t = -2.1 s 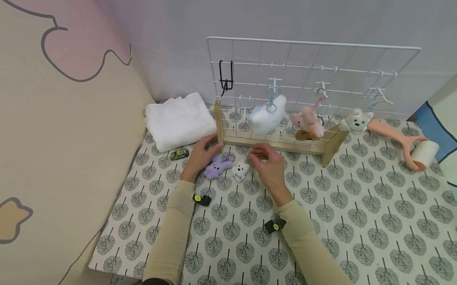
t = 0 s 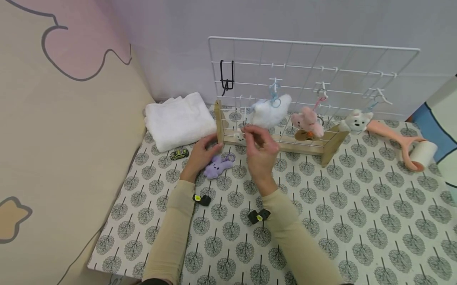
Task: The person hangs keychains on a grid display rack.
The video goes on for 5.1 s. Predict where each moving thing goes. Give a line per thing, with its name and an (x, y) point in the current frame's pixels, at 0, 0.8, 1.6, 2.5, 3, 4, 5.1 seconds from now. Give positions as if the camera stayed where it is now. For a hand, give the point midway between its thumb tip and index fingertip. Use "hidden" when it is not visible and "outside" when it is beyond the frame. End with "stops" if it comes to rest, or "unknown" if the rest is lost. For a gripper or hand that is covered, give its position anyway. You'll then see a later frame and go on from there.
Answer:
right hand: (244, 129) (245, 127) (242, 138) (231, 153) (230, 154) (227, 157) (227, 158)

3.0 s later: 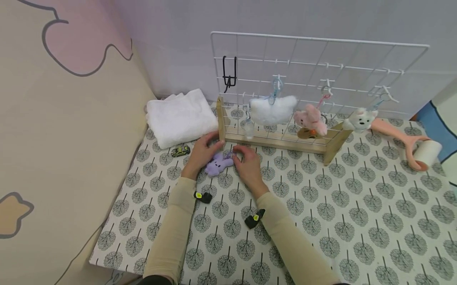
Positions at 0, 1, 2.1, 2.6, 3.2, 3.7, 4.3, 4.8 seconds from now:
purple bunny plush keychain: (218, 165) (215, 166) (215, 166) (215, 167) (215, 167) (215, 166) (218, 163) (230, 147)
right hand: (232, 152) (229, 154) (229, 156) (229, 157) (227, 158) (228, 155) (229, 150) (229, 140)

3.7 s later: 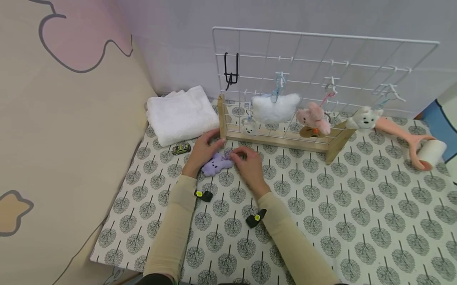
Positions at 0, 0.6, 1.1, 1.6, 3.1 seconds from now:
purple bunny plush keychain: (216, 165) (219, 162) (231, 146) (230, 130) (228, 109)
right hand: (229, 154) (230, 149) (231, 138) (232, 122) (232, 92)

